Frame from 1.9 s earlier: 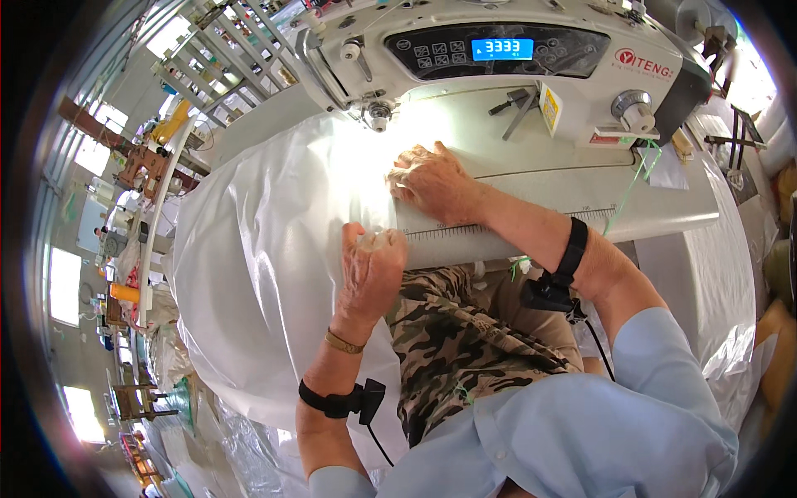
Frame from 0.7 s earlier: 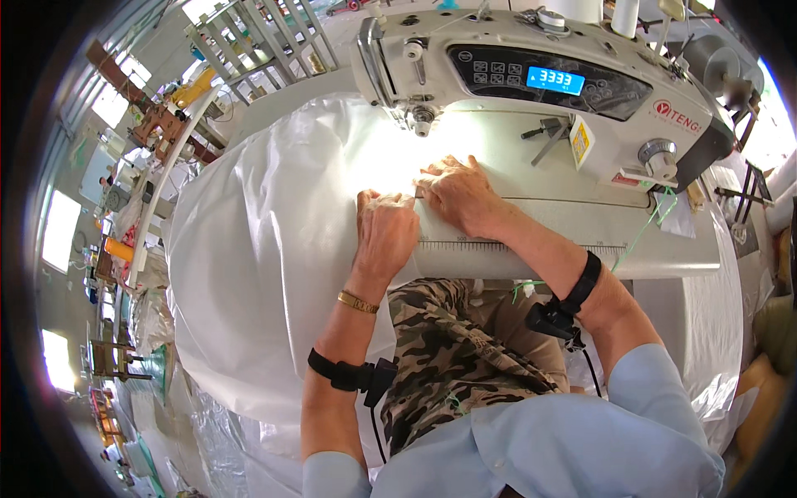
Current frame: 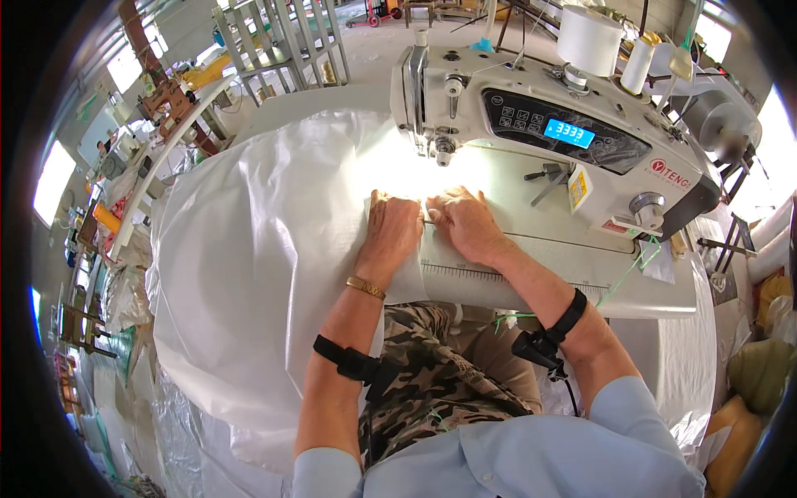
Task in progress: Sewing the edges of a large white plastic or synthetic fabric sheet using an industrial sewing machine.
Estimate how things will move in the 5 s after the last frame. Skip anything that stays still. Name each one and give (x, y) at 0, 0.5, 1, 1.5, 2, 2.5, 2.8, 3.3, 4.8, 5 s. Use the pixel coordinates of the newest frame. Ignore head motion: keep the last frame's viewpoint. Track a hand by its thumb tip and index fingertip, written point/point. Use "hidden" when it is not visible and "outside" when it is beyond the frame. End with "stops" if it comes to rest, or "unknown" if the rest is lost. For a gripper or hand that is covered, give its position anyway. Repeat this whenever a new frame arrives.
white woven sack with liner: (268, 268) (265, 261) (270, 259) (260, 272) (254, 261) (254, 261) (246, 271) (257, 279) (251, 293) (252, 295)
thread snips on a green cord: hidden hidden hidden hidden hidden hidden hidden (503, 320) (421, 207) (432, 200)
left hand: (415, 213)/(411, 213) (413, 210)/(408, 211) (410, 229)/(409, 225) (411, 224)/(410, 224) (399, 190)/(397, 194) (359, 184)/(357, 185) (360, 200)/(359, 195) (366, 200)/(366, 194) (375, 201)/(374, 198) (375, 202)/(375, 195)
right hand: (432, 212)/(435, 208) (442, 163)/(449, 168) (440, 161)/(441, 168) (442, 162)/(442, 163) (433, 186)/(432, 187) (482, 329)/(482, 324) (481, 314)/(483, 299) (507, 346)/(517, 340) (423, 217)/(441, 229) (424, 208)/(449, 209)

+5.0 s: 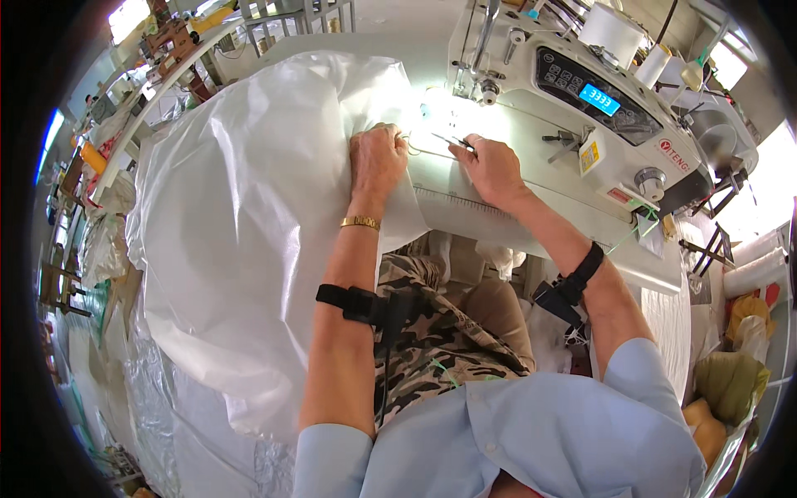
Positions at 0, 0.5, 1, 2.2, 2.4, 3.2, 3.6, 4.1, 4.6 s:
white woven sack with liner: (252, 224) (250, 226) (251, 243) (323, 234) (378, 256) (671, 383) outside hidden hidden
thread snips on a green cord: (457, 143) (442, 129) hidden (481, 160) stops
left hand: (397, 139)/(396, 133) (401, 139)/(401, 132) (415, 170)/(407, 160) (338, 263)/(338, 233) (453, 356)/(452, 293) (372, 51)/(404, 41) (269, 147)/(283, 135) (217, 290)/(223, 287) (232, 270)/(226, 268)
right hand: (447, 149)/(468, 157) (445, 143)/(460, 141) (392, 134)/(394, 103) (358, 356)/(322, 293) (389, 370)/(365, 298) unknown

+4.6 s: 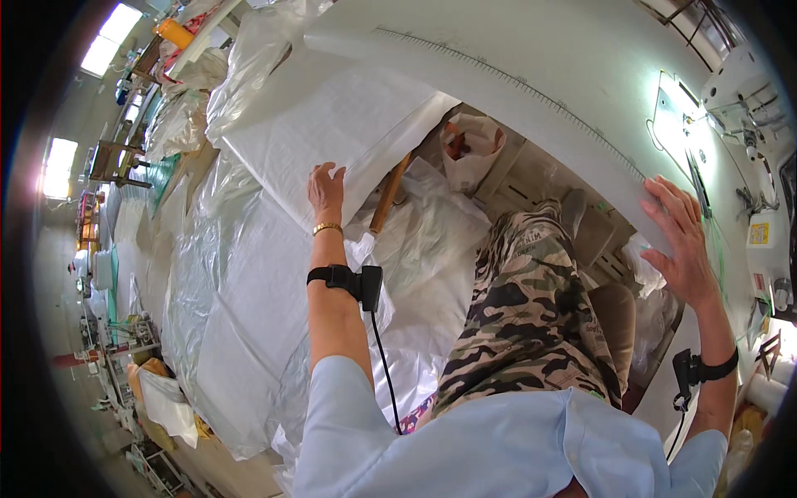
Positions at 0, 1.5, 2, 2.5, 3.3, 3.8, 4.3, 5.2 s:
white woven sack: (330, 124) (343, 141) (417, 275) (480, 299) (534, 297) (527, 302) (591, 341) (687, 416)
left hand: (341, 171)/(333, 167) (345, 227)/(346, 230) (503, 407)/(493, 403) (510, 395)/(516, 371) (544, 333)/(535, 337) (545, 333)/(536, 337) (486, 368)/(475, 364) unknown
right hand: (643, 256)/(647, 201) (646, 246)/(647, 209) (564, 237)/(528, 225) (568, 315)/(562, 310) (559, 339)/(556, 326) (561, 333)/(557, 321) (633, 297)/(635, 282) (657, 351)/(649, 359)

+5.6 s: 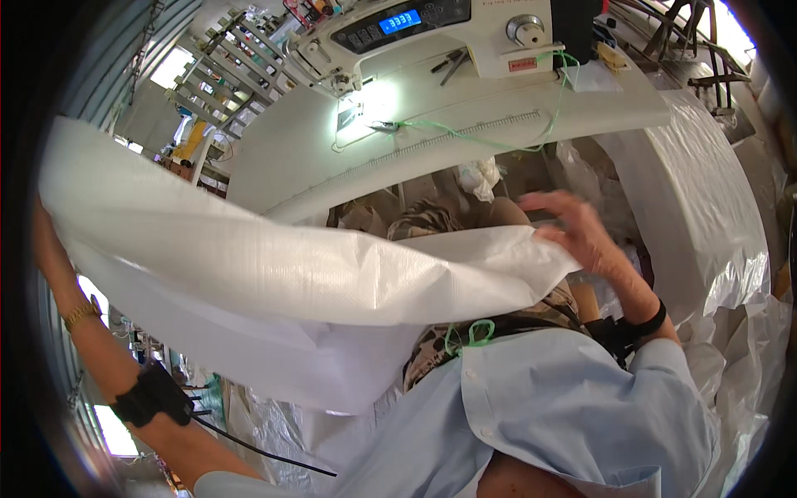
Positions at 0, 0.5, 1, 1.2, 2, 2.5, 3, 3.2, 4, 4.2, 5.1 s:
white woven sack: (303, 306) (297, 349) (411, 195) (449, 210) (476, 223) stops
clear plastic liner bag: hidden hidden (605, 278) (605, 278) (605, 278) (605, 278) (605, 278) (634, 290) (489, 176) (425, 177) (511, 272)
right hand: (544, 243)/(541, 210) (506, 283)/(491, 277) (495, 215)/(498, 230) (501, 217)/(500, 228) (586, 356)/(591, 350) (584, 347)/(595, 338) (596, 318)/(602, 316) (614, 279)/(619, 261) (548, 299)/(553, 259) (565, 210)/(599, 167) (572, 229)/(533, 201)

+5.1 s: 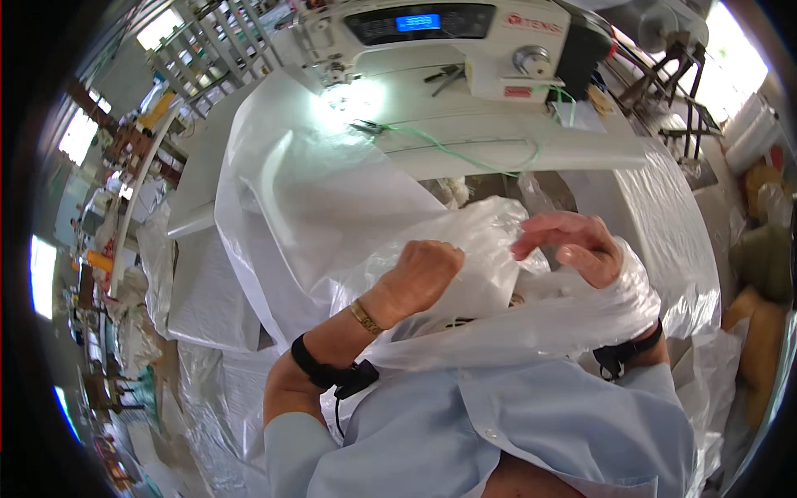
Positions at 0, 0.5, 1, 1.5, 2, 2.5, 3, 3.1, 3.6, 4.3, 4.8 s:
clear plastic liner bag: (486, 293) (346, 225) (407, 283) (381, 194) (380, 239) (389, 268) (387, 258) (385, 263) (372, 255) stops
left hand: (447, 265)/(447, 250) (104, 347)/(94, 344) (400, 329)/(378, 239) (152, 260)/(151, 252) (246, 271)/(235, 235) (376, 216)/(363, 202) (358, 193)/(346, 169) (389, 197)/(379, 174) (332, 168)/(326, 168) (344, 176)/(330, 142) (348, 187)/(343, 187)
right hand: (564, 256)/(523, 225) (547, 194)/(518, 180) (442, 149)/(430, 127) (543, 134)/(494, 113) (443, 202)/(414, 173) (442, 185)/(418, 198) (413, 212)/(416, 214) (408, 216)/(414, 215) (438, 236)/(446, 219) (370, 182)/(374, 182) (364, 194)/(381, 182)

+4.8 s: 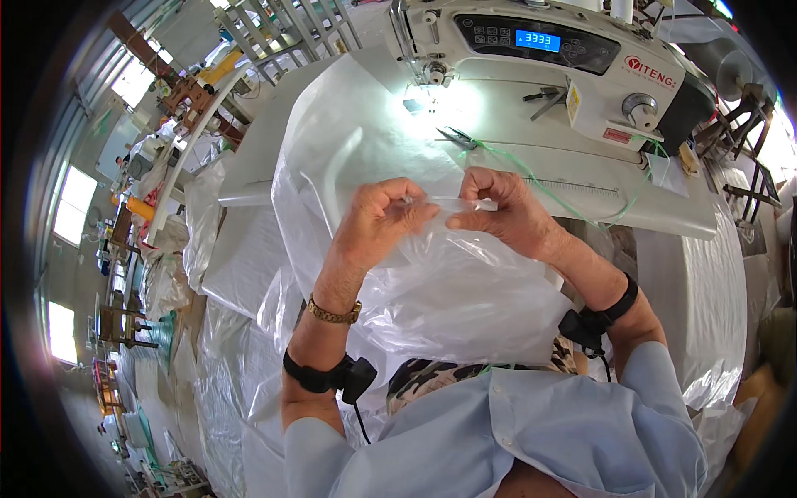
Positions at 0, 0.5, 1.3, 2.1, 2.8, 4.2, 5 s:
white woven sack: (361, 181) (361, 181) (361, 181) (361, 181) (385, 228) (412, 249) (415, 251)
clear plastic liner bag: (448, 286) (420, 267) (365, 316) (355, 317) (331, 270) (392, 283) (394, 284)
left hand: (437, 211)/(430, 207) (315, 222)/(324, 210) (328, 462)/(322, 461) (292, 292)/(290, 246) (299, 105)/(293, 128) (409, 153)/(400, 170) (413, 157)/(402, 171)
right hand: (452, 222)/(473, 212) (453, 153)/(456, 182) (399, 121)/(400, 136) (383, 110)/(394, 133) (378, 181)/(382, 162) (422, 205)/(437, 149) (440, 158)/(428, 179)

